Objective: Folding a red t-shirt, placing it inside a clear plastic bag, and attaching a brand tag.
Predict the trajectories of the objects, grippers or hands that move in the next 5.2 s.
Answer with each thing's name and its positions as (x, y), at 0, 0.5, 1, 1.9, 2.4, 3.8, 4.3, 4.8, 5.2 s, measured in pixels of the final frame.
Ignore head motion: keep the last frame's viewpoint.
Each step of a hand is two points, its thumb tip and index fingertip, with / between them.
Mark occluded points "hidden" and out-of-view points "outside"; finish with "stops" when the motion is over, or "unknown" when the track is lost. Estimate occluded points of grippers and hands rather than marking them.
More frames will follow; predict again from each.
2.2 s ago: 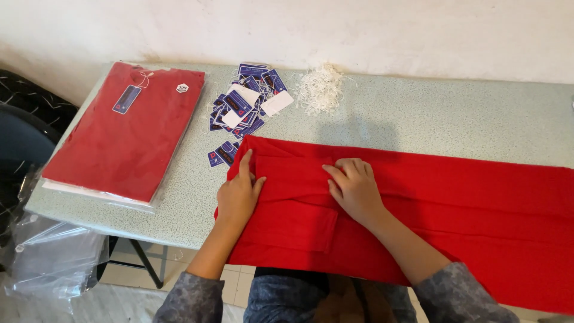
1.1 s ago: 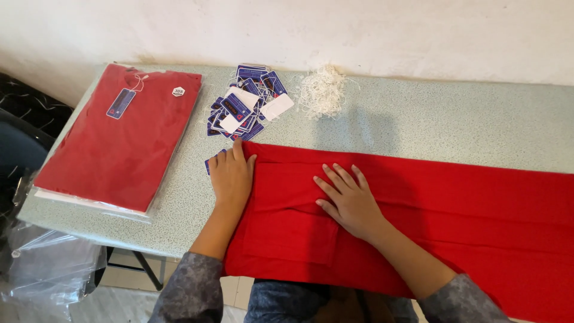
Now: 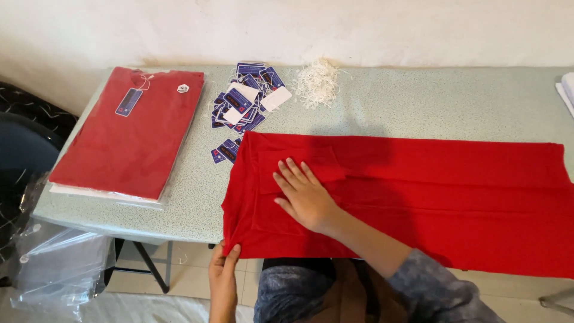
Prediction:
red t-shirt: (399, 202) (400, 208) (379, 207) (466, 209) (438, 217) (402, 202) (397, 198) (401, 202) (401, 202)
right hand: (275, 200)/(274, 173) (258, 238)/(263, 205) (245, 220)/(244, 191) outside/(540, 191) (494, 255)/(498, 244) (477, 142)/(481, 134) (473, 287)/(467, 282) (492, 281)/(487, 289) (449, 252)/(454, 223)

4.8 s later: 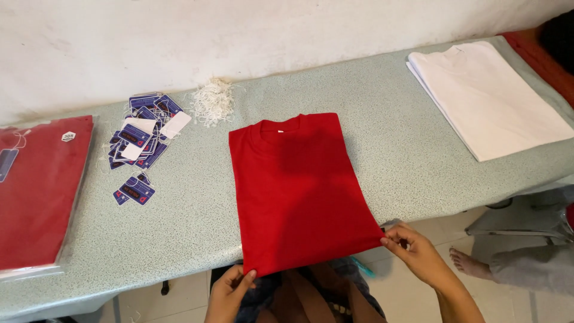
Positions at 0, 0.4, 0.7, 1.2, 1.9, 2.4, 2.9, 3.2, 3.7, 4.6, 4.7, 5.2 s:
red t-shirt: (302, 192) (298, 192) (300, 193) (290, 180) (270, 190) (268, 186) (260, 188) stops
blue brand tag with string: (137, 190) (137, 190) (137, 190) (137, 190) (136, 190) (138, 192) (203, 172) (222, 164) (259, 173) stops
left hand: (254, 272)/(257, 275) (258, 270)/(251, 269) (256, 272)/(246, 261) (240, 261)/(231, 248) (128, 182)/(119, 175) (139, 181)/(123, 173) (199, 156)/(189, 144) (213, 145)/(206, 137) (208, 168)/(202, 172) (211, 142)/(211, 139) (221, 149)/(218, 145) (236, 134)/(235, 131)
right hand: (383, 238)/(382, 246) (337, 225)/(337, 198) (331, 212)/(346, 179) (275, 205)/(268, 174) (210, 201)/(222, 198) (204, 197)/(211, 196) (207, 153)/(204, 166) (221, 149)/(220, 152) (273, 145)/(273, 141) (264, 135)/(270, 132) (266, 137)/(273, 136) (255, 135)/(259, 131)

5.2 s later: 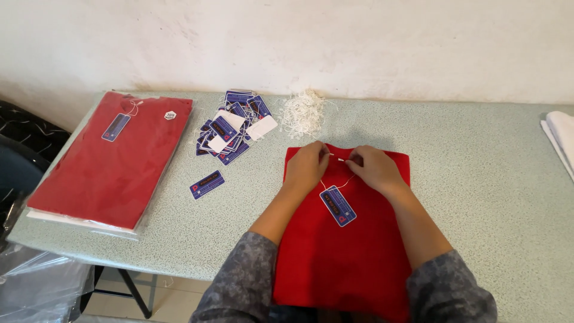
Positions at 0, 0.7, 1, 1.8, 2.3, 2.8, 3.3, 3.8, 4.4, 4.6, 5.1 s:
left hand: (328, 157)/(326, 153) (333, 160)/(333, 158) (333, 161)/(332, 158) (332, 163)/(331, 159) (333, 163)/(331, 160) (333, 163)/(331, 160) (334, 163)/(331, 160) (333, 161)/(334, 159) (337, 163)/(334, 160) stops

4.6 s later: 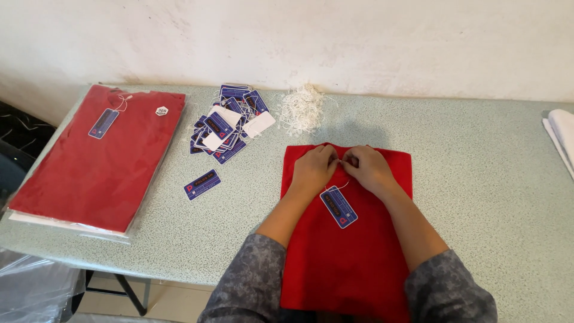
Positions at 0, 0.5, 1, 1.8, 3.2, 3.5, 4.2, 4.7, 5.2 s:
right hand: (343, 166)/(345, 162) (344, 165)/(345, 160) (351, 157)/(352, 151) (350, 159)/(352, 152) (347, 160)/(347, 155) stops

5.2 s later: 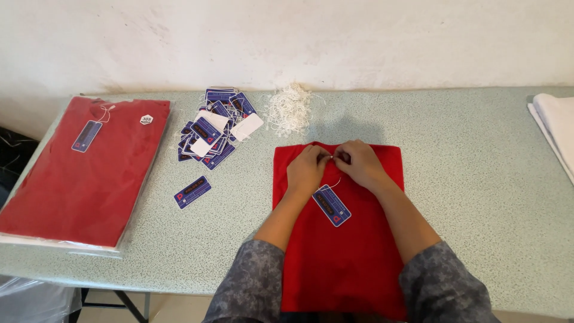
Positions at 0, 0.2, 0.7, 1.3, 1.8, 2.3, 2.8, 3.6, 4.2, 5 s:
right hand: (335, 161)/(336, 154) (334, 161)/(335, 156) (333, 162)/(334, 159) (332, 162)/(333, 158) (332, 161)/(333, 158) (330, 162)/(335, 159) (333, 160)/(335, 156) (332, 158)/(337, 157) (350, 170)/(348, 164) (343, 154)/(341, 149)

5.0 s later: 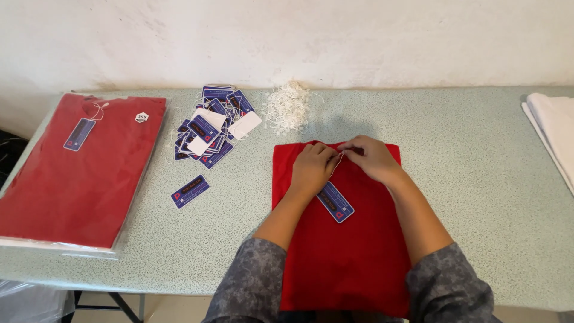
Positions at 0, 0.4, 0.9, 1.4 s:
left hand: (337, 158)/(335, 156) (338, 157)/(335, 157) (331, 150)/(330, 136) (369, 255)/(354, 217)
right hand: (343, 152)/(341, 148) (343, 152)/(341, 148) (343, 155)/(341, 151) (363, 182)/(358, 172)

